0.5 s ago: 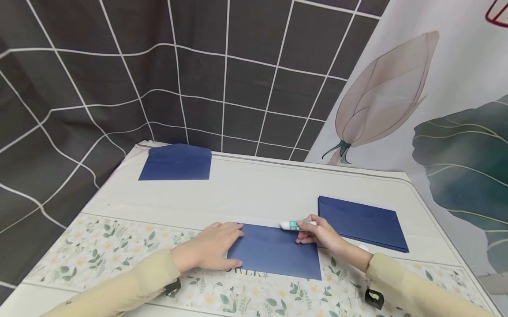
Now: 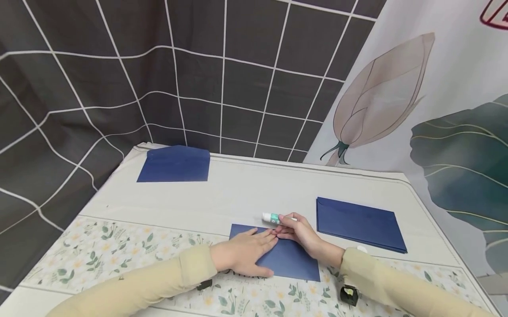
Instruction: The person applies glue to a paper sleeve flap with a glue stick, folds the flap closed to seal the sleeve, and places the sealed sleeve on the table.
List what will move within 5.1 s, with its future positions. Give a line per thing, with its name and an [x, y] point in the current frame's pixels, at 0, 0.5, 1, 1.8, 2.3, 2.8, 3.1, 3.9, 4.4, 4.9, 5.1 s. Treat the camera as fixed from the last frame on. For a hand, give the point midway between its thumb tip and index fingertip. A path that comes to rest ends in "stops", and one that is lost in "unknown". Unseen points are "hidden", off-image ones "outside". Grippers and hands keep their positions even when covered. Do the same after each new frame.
dark blue paper envelope: [276, 252] [276, 252] [276, 252] [272, 251] [285, 223] [337, 208] [351, 213] [358, 223] stops
white and green glue stick: [276, 218] [278, 222] [280, 220] [312, 212] [329, 239] [317, 267] [311, 276] [309, 274] [307, 276] [312, 279] [315, 281]
right hand: [284, 220] [285, 222] [286, 222] [318, 210] [336, 239] [328, 269] [322, 275] [320, 275] [319, 276] [323, 278] [326, 280]

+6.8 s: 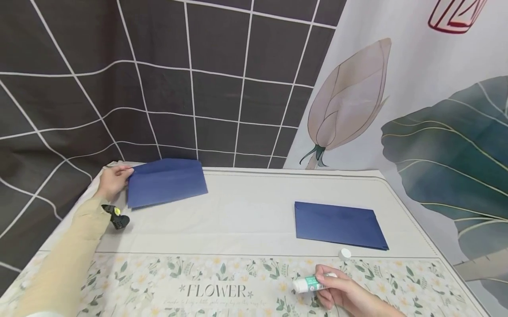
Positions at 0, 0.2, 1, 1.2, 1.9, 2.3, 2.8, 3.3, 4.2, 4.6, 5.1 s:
dark blue paper envelope: [167, 186] [176, 184] [222, 220] [232, 232] [251, 262] [253, 265] stops
white and green glue stick: [313, 283] [313, 284] [313, 283] [312, 284] [309, 284] [309, 287] [296, 269] [264, 236] [224, 234] [218, 235] [219, 239]
left hand: [134, 168] [143, 166] [190, 191] [200, 201] [216, 228] [216, 234] [228, 250] [256, 303] [253, 313] stops
right hand: [323, 282] [323, 282] [323, 282] [322, 282] [320, 282] [319, 283] [305, 269] [269, 234] [222, 234] [216, 237] [218, 240]

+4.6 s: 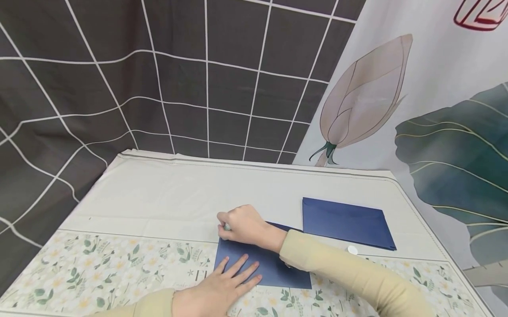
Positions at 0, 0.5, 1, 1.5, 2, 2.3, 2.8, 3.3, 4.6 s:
white and green glue stick: [227, 226] [227, 230] [231, 230] [242, 230] [260, 232] [270, 232] [286, 233] [301, 234] [296, 227]
right hand: [225, 227] [226, 231] [231, 230] [243, 232] [260, 232] [270, 233] [287, 235] [302, 236] [297, 224]

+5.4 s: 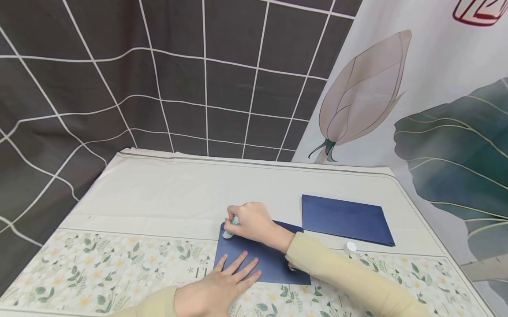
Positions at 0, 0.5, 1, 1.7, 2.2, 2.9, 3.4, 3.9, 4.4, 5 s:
white and green glue stick: [233, 225] [226, 224] [233, 226] [255, 226] [271, 228] [292, 231] [307, 232] [312, 233] [315, 231] [290, 204]
right hand: [233, 223] [225, 224] [235, 223] [258, 224] [277, 226] [296, 229] [310, 231] [313, 233] [315, 235] [293, 208]

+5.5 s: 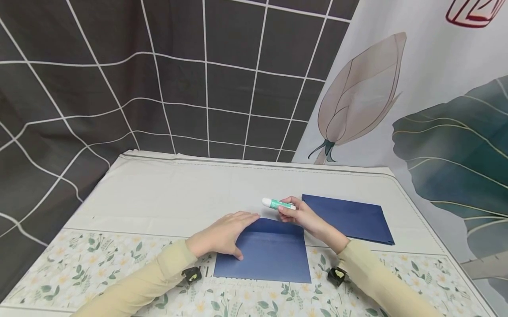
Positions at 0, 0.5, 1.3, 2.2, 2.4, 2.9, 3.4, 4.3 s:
white and green glue stick: [278, 204] [274, 212] [267, 220] [267, 224] [268, 223] [268, 225] [271, 229] [286, 229]
left hand: [255, 238] [254, 242] [270, 256] unknown
right hand: [282, 208] [279, 216] [273, 225] [273, 226] [273, 227] [273, 229] [277, 232] [292, 233]

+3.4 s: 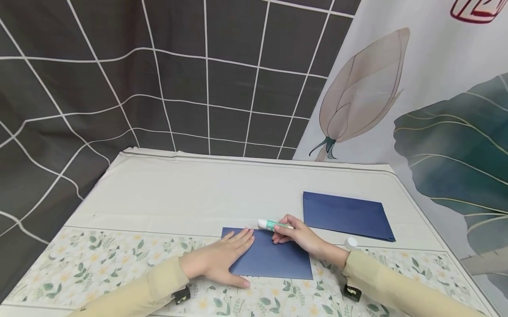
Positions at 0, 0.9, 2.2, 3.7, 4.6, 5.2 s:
dark blue paper envelope: [266, 253] [266, 253] [266, 253] [285, 212] [340, 210] [347, 213]
white and green glue stick: [273, 226] [287, 226] [272, 227] [286, 253] [295, 275] [294, 268]
right hand: [279, 229] [294, 231] [279, 230] [295, 254] [301, 274] [301, 265]

